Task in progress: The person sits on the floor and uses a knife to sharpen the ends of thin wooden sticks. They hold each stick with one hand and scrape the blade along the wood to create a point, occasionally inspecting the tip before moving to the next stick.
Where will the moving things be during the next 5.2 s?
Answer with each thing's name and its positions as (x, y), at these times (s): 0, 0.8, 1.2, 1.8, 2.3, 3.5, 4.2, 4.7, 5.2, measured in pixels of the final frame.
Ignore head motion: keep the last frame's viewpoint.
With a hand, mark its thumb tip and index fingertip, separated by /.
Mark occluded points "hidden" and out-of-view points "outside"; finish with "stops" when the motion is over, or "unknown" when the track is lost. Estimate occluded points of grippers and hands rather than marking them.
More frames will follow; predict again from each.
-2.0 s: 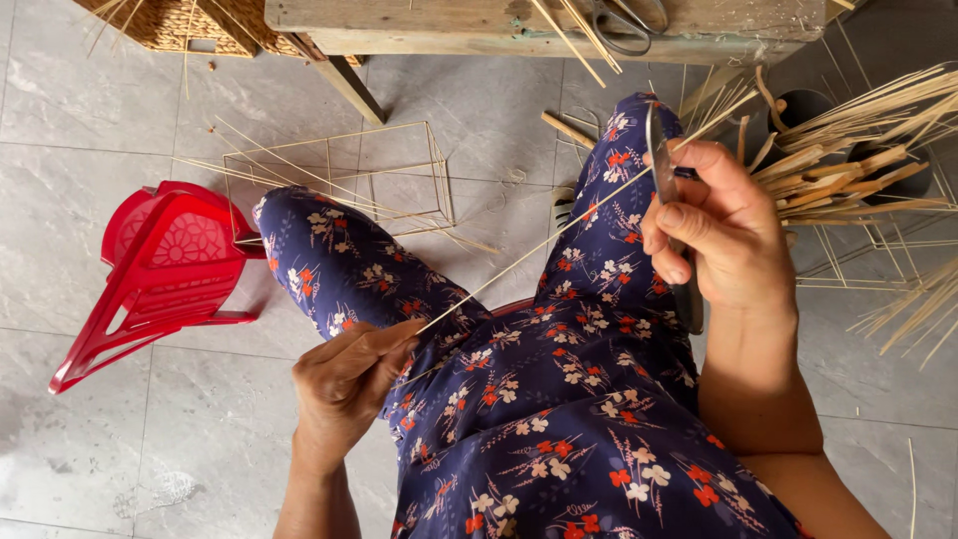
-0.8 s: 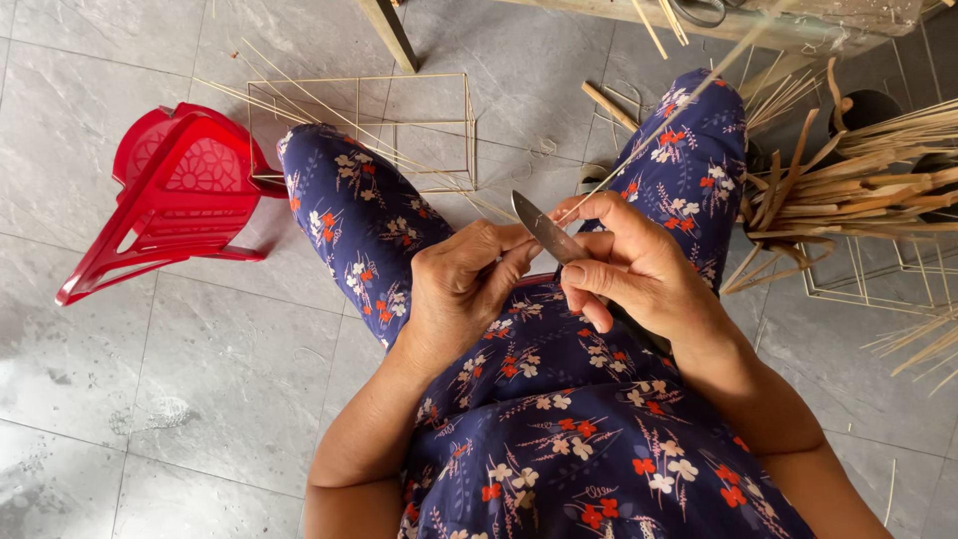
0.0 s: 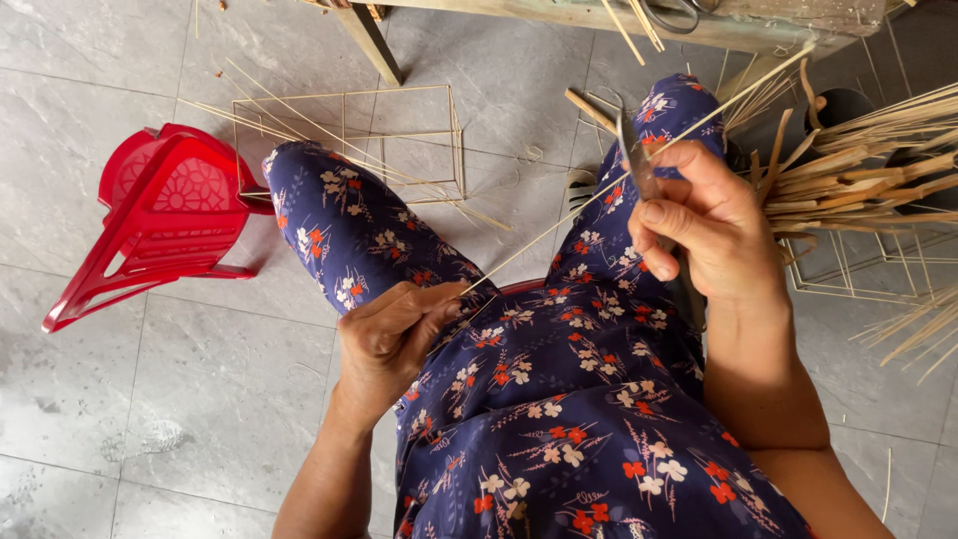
black-handled knife: (659, 217) (738, 158) (615, 238) (590, 240) (659, 198) (650, 192) (586, 231) (595, 234) (570, 248)
thin shaved wooden stick: (606, 189) (498, 155) (511, 132) (593, 160) (594, 180) (171, 192) (534, 173) (516, 208) (521, 225)
left hand: (455, 303)/(459, 286) (399, 260)/(410, 251) (457, 217)/(476, 219) (493, 260)/(503, 260) (443, 302)/(453, 301) (259, 190)/(261, 181) (521, 225)/(527, 201) (483, 226)/(485, 207) (479, 260)/(481, 250)
right hand: (650, 204)/(644, 166) (752, 128)/(762, 63) (603, 220)/(573, 164) (578, 234)/(557, 197) (651, 181)/(639, 140) (636, 163)/(624, 130) (575, 217)/(549, 160) (583, 226)/(552, 165) (554, 241)/(533, 200)

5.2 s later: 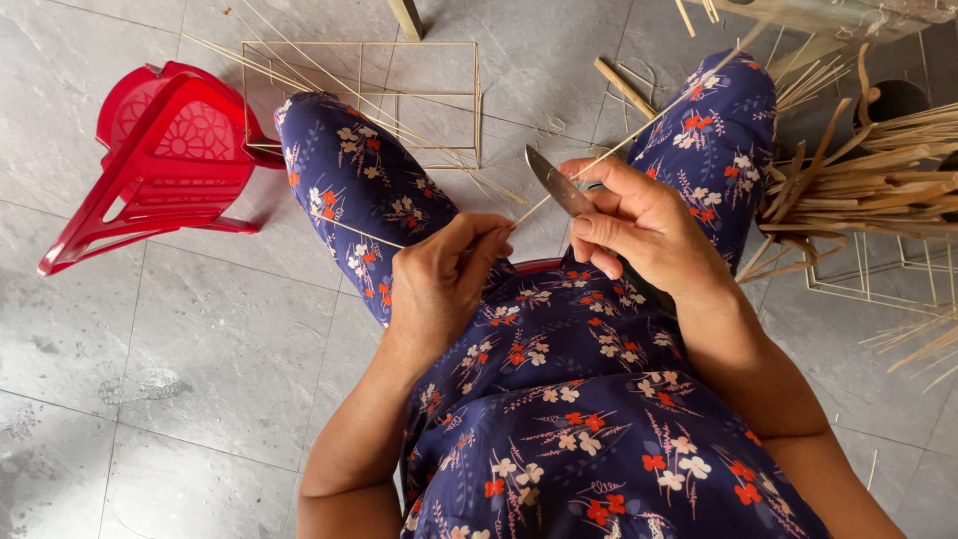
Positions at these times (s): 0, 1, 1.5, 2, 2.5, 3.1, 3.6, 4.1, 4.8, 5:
black-handled knife: (596, 228) (737, 156) (773, 145) (805, 146) (643, 205) (583, 227) (669, 171) (759, 130) (630, 169) (596, 184)
thin shaved wooden stick: (546, 199) (611, 158) (586, 173) (382, 147) (479, 124) (557, 141) (595, 151) (603, 161) (306, 194) (330, 105)
left hand: (500, 233)/(502, 223) (378, 284)/(380, 270) (351, 289)/(353, 278) (324, 281)/(325, 267) (432, 222)/(439, 216) (498, 235)/(509, 234) (446, 294)/(455, 290) (405, 314)/(418, 303) (245, 154)/(262, 146) (308, 82)/(321, 79)
right hand: (580, 219)/(561, 173) (730, 129)/(719, 85) (775, 112)/(769, 68) (823, 86)/(840, 30) (627, 186)/(603, 142) (568, 218)/(543, 172) (665, 157)/(656, 96) (762, 111)/(771, 41) (617, 127)/(610, 73) (577, 149)/(564, 126)

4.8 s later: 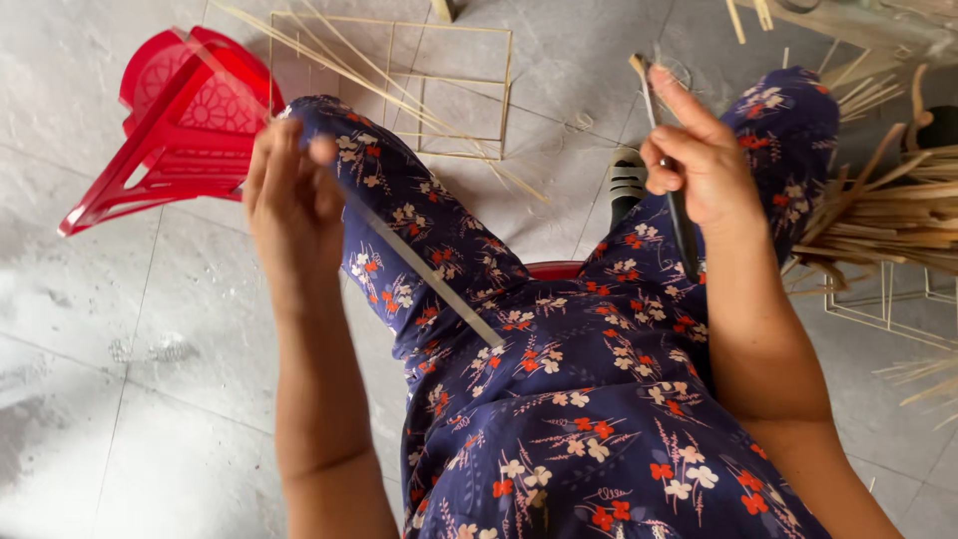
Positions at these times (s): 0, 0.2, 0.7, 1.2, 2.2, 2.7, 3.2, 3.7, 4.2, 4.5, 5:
black-handled knife: (669, 180) (629, 191) (619, 181) (606, 178) (677, 153) (671, 168) (658, 175) (649, 181) (649, 192) (669, 207) (716, 244)
thin shaved wooden stick: (337, 183) (365, 90) (394, 90) hidden hidden hidden hidden hidden hidden hidden hidden
long pale wooden stick: (735, 19) (735, 19) (735, 19) (735, 19) (735, 19) outside outside outside outside outside outside
left hand: (279, 137)/(296, 131) (346, 65)/(358, 62) (425, 94)/(426, 101) (473, 77)/(463, 69) (631, 68)/(617, 51) outside outside (685, 5)/(696, 1) outside (745, 127)/(766, 135) (731, 177)/(748, 191)
right hand: (660, 136)/(658, 77) (613, 153)/(601, 128) (603, 148)/(593, 137) (593, 161)/(608, 117) (674, 118)/(687, 96) (690, 109)/(684, 96) (658, 119)/(650, 105) (651, 123)/(642, 117) (655, 120)/(649, 122) (702, 127)/(689, 127) (751, 162)/(724, 126)

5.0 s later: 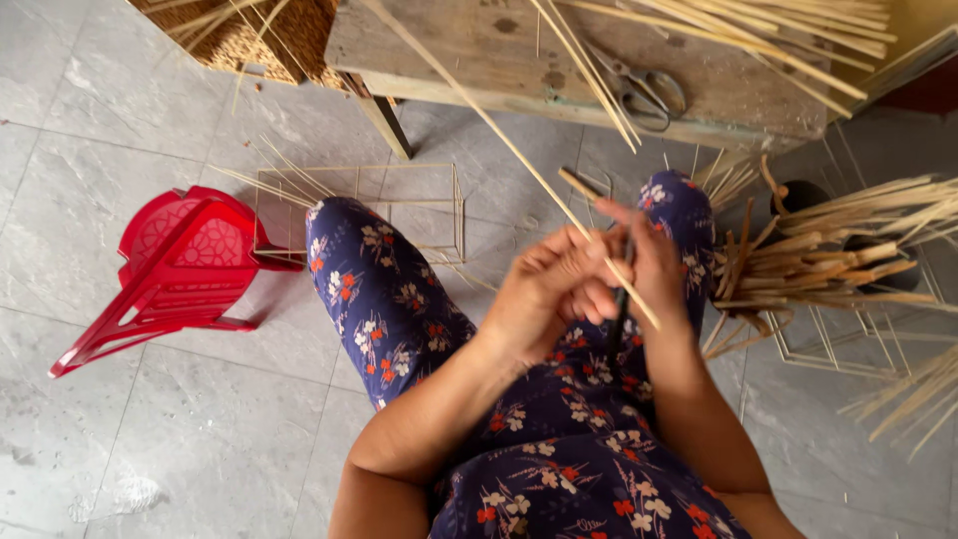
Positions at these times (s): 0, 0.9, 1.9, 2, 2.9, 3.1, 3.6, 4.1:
black-handled knife: (621, 296) (675, 313) (707, 344) (700, 341) (675, 341) (673, 342) (680, 339) (685, 335)
long pale wooden stick: (491, 126) (540, 166) (545, 167) (546, 168) (512, 178) (507, 180) (531, 194) (545, 205)
left hand: (590, 241)/(609, 250) (641, 278)/(653, 234) (670, 258)/(692, 239) (666, 255)/(688, 236) (636, 270)/(647, 252) (633, 274)/(646, 255) (660, 256)/(674, 232) (679, 252)/(691, 218)
right hand: (627, 224)/(604, 198) (674, 322)/(686, 238) (744, 339)/(695, 245) (736, 335)/(691, 243) (697, 332)/(646, 256) (696, 331)/(644, 260) (718, 322)/(682, 233) (725, 328)/(701, 226)

